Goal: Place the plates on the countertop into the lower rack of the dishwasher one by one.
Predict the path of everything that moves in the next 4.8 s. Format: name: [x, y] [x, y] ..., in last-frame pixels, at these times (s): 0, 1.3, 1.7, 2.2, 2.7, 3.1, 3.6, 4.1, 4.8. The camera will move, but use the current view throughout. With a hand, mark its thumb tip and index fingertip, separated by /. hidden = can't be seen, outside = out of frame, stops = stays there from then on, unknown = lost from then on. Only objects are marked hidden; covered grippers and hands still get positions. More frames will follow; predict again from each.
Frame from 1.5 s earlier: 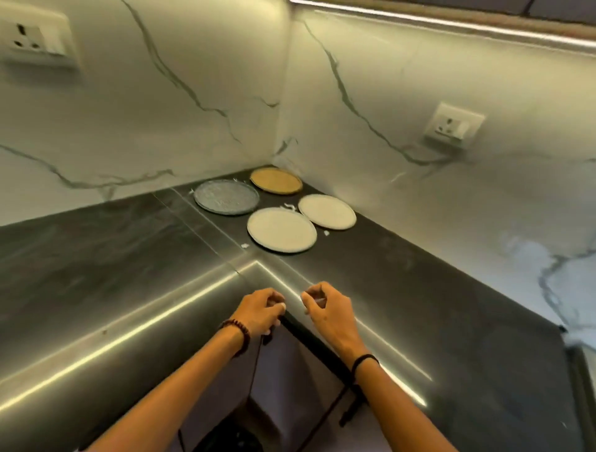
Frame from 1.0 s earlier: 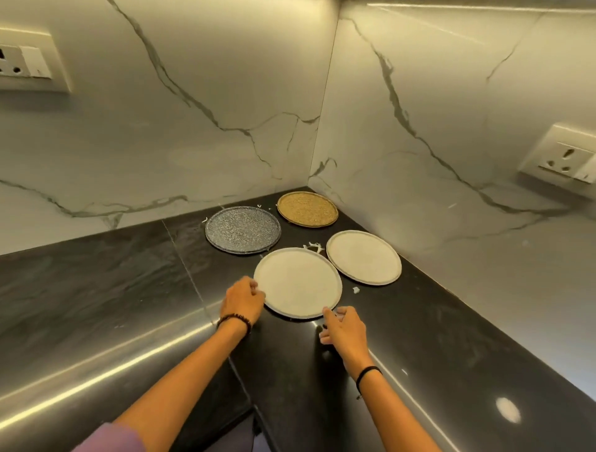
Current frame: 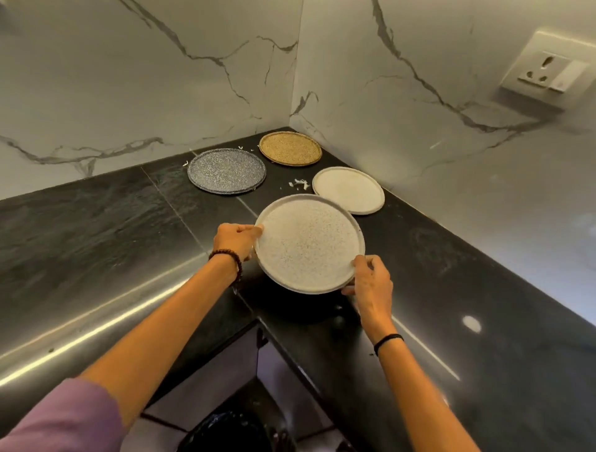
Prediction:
white speckled plate: [308, 243] outside outside outside outside outside outside outside outside
left hand: [262, 226]/[261, 232] outside outside outside outside outside outside outside outside
right hand: [358, 258]/[355, 268] outside unknown

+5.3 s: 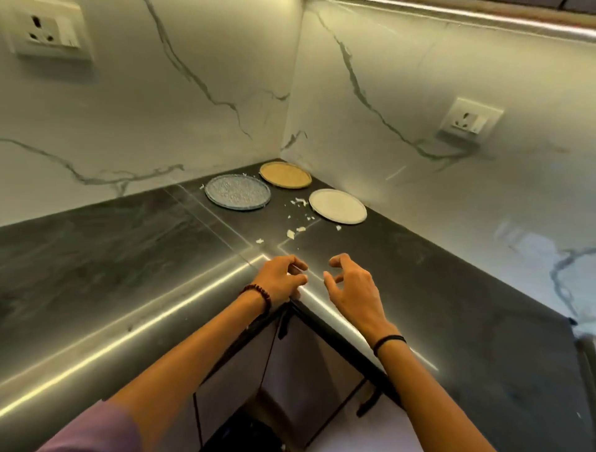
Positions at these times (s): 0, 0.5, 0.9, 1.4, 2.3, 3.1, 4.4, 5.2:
white speckled plate: [337, 206] [337, 206] [337, 206] [340, 205] [367, 305] outside outside outside
left hand: [305, 277]/[306, 270] [320, 225]/[320, 223] [321, 213]/[317, 210] [323, 205]/[323, 206] [327, 295]/[322, 294] outside outside outside
right hand: [323, 274]/[329, 263] [352, 229]/[355, 224] [364, 214]/[368, 217] [364, 214]/[363, 217] [408, 344]/[404, 332] outside unknown

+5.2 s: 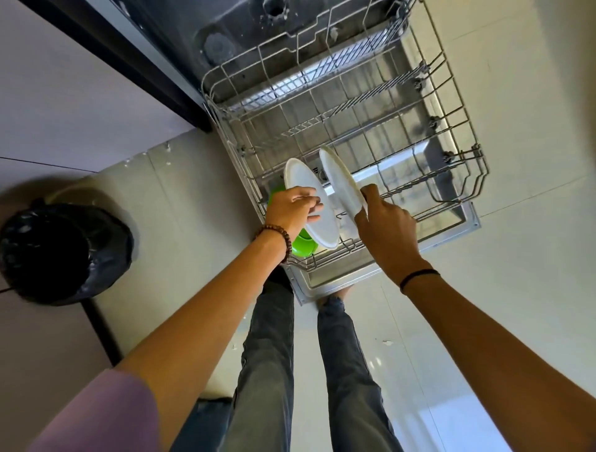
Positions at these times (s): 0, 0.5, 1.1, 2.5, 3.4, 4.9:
left hand: [312, 202]/[316, 196] [314, 194]/[322, 183] [318, 208]/[328, 196] unknown
right hand: [357, 207]/[366, 191] [360, 208]/[369, 196] [371, 205]/[385, 187] unknown

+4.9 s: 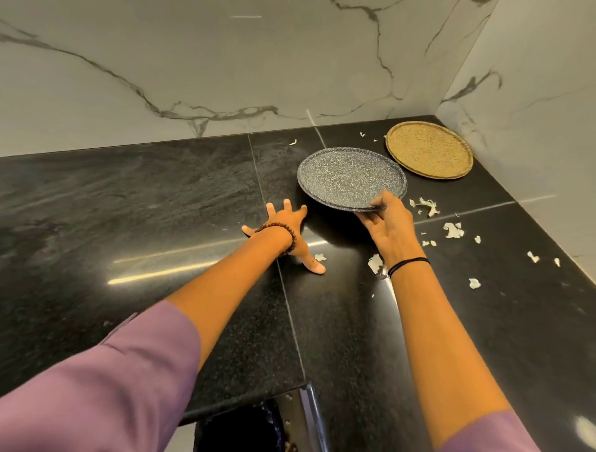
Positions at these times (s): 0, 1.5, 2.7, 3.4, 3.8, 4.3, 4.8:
dark gray speckled plate: [352, 179] outside hidden hidden hidden outside outside
left hand: [324, 275]/[307, 206] outside unknown

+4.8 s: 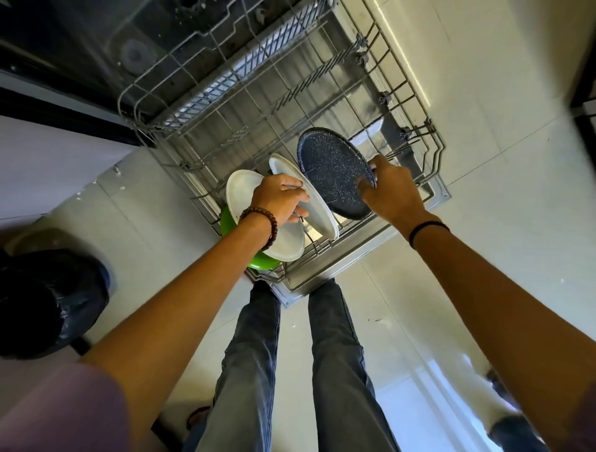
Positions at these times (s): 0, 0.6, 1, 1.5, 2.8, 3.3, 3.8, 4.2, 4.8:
left hand: [305, 195]/[304, 186] [293, 219]/[289, 205] [81, 300]/[78, 275] unknown
right hand: [358, 178]/[372, 159] [315, 189]/[324, 181] [60, 285]/[80, 259] unknown

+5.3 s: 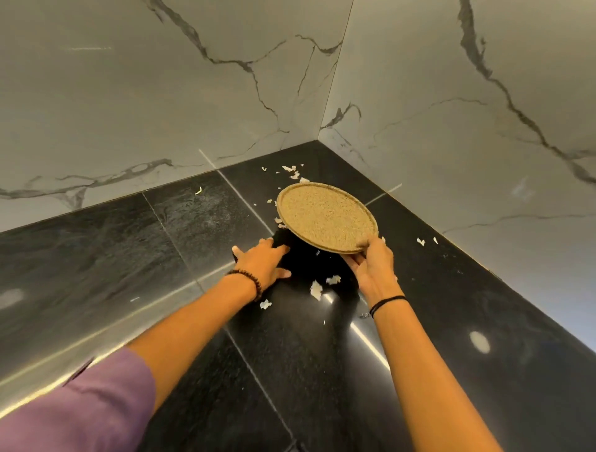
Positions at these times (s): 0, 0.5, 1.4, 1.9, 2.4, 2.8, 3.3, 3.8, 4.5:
yellow speckled plate: [327, 217] [356, 364] outside outside hidden hidden hidden hidden hidden
left hand: [286, 274]/[285, 246] [297, 342]/[299, 344] outside outside unknown
right hand: [356, 247]/[358, 237] [412, 448]/outside outside unknown

